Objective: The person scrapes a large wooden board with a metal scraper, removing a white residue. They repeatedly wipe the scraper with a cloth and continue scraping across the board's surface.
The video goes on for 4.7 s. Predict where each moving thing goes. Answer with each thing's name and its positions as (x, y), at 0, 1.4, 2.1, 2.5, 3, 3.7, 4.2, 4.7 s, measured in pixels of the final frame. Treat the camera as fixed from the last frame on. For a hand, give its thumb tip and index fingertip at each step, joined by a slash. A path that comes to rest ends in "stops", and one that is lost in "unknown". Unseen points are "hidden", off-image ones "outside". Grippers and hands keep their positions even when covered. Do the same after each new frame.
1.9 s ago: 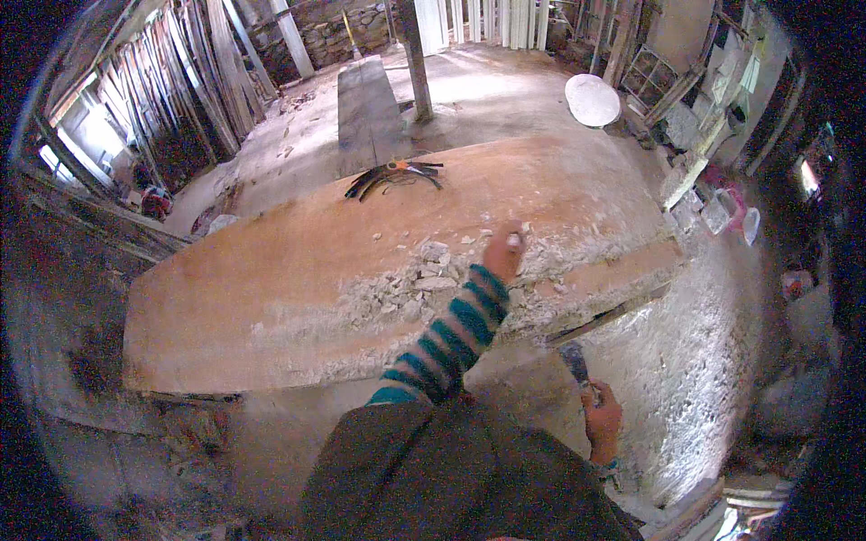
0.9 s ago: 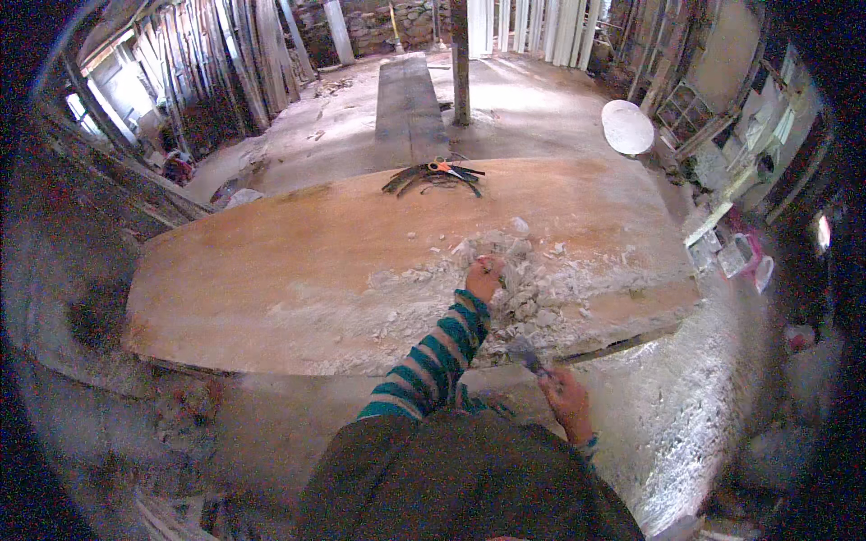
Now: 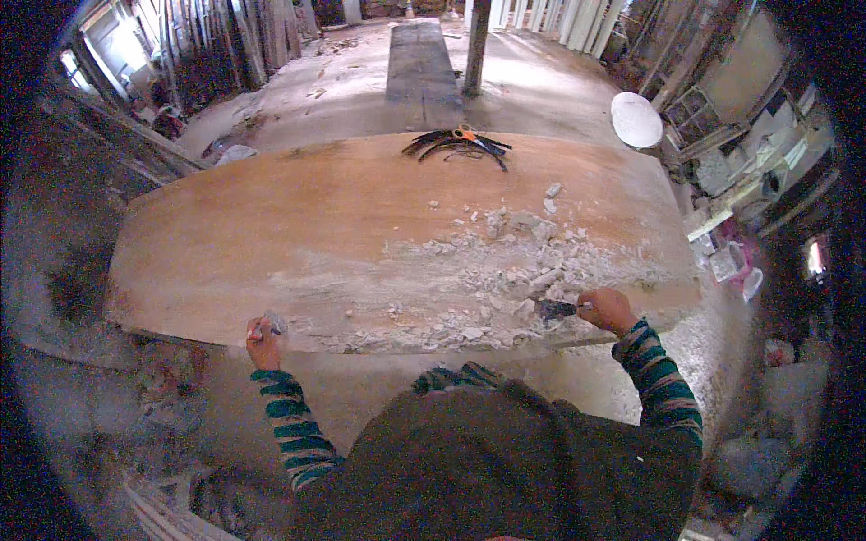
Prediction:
metal scraper: (564, 310) (494, 251) (659, 252) (656, 236) (462, 233) (572, 236) (567, 226) (567, 226)
small dusty paintbrush: (269, 326) (407, 269) (615, 255) (572, 246) (354, 297) (397, 242) (334, 320) (272, 296)
bundle of black strips with orange scissors: (459, 139) (459, 139) (459, 139) (459, 139) (459, 139) (459, 139) (447, 149) (393, 144)
left hand: (268, 320)/(270, 324) (412, 268)/(409, 267) (616, 257)/(614, 244) (572, 247)/(571, 246) (357, 301)/(349, 301) (390, 242)/(384, 237) (321, 322)/(315, 318) (259, 295)/(255, 294)
right hand: (578, 314)/(580, 307) (496, 263)/(497, 258) (652, 263)/(652, 264) (647, 245)/(649, 240) (457, 243)/(452, 235) (570, 237)/(574, 230) (455, 167)/(459, 141) (408, 162)/(404, 149)

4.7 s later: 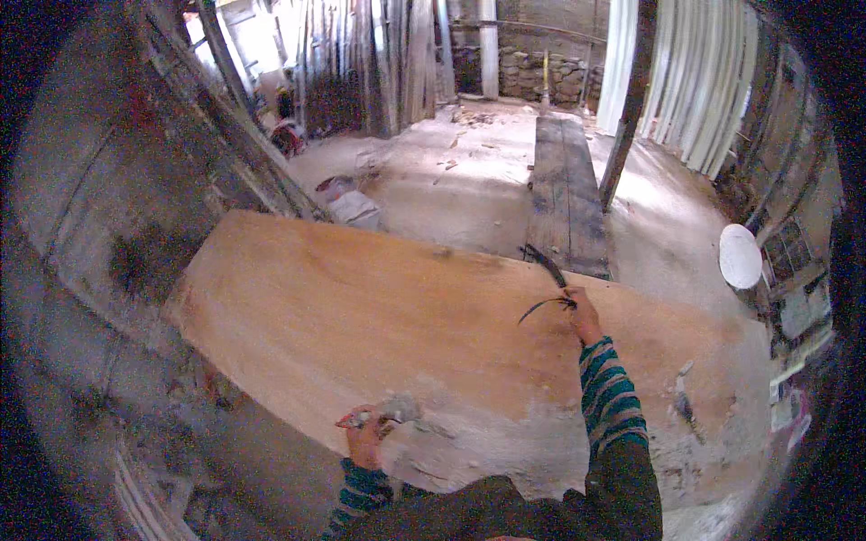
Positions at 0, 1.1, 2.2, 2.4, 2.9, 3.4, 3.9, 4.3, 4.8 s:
metal scraper: (686, 411) (686, 411) (499, 444) (428, 459) (418, 463) (415, 444) (411, 427) (413, 446) (413, 434)
small dusty paintbrush: (387, 414) (386, 375) (379, 394) (405, 403) (331, 394) (340, 401) (341, 399) (342, 402) (347, 403)
bundle of black strips with orange scissors: (558, 285) (368, 278) stops
left hand: (373, 409)/(368, 403) (370, 375)/(365, 370) (379, 395)/(377, 386) (400, 407)/(403, 400) (338, 404)/(335, 390) (337, 407)/(340, 401) (341, 402)/(343, 397) (341, 408)/(345, 404) (341, 409)/(348, 403)
right hand: (564, 305)/(565, 291) (650, 391)/(660, 381) (498, 471)/(507, 463) (430, 480)/(437, 469) (421, 477)/(431, 481) (417, 458)/(428, 461) (407, 439)/(418, 444) (409, 461)/(419, 464) (404, 447)/(413, 457)

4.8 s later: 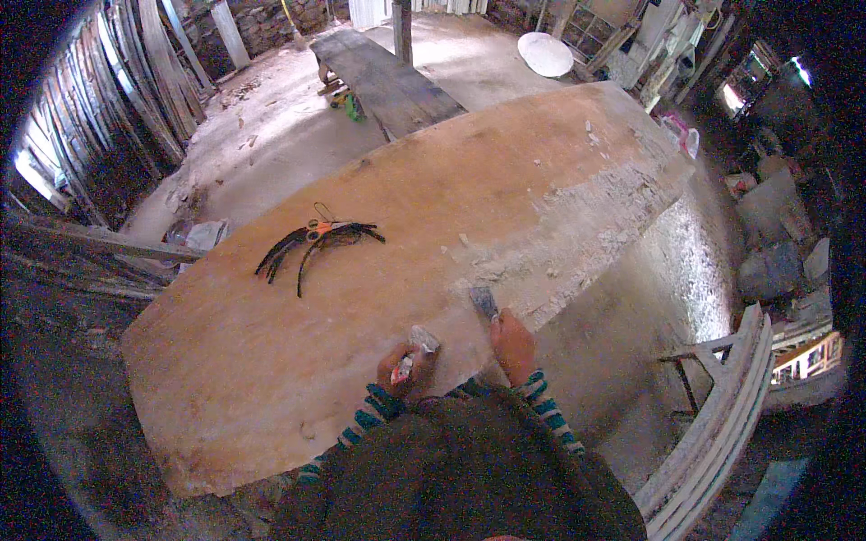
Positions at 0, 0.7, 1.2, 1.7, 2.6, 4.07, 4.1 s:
metal scraper: (487, 306) (484, 301) (465, 300) (470, 316) (459, 322) (596, 264) (600, 265)
left hand: (420, 357)/(416, 349) (419, 359)/(417, 350) (414, 359)/(420, 359) (422, 364)/(421, 355) (412, 355)/(410, 344) (449, 337)/(446, 330) (432, 353)/(427, 348)
right hand: (495, 321)/(505, 322) (495, 314)/(503, 317) (475, 321)/(484, 322) (478, 330)/(487, 329) (473, 334)/(481, 330) (601, 286)/(598, 282) (606, 284)/(603, 281)

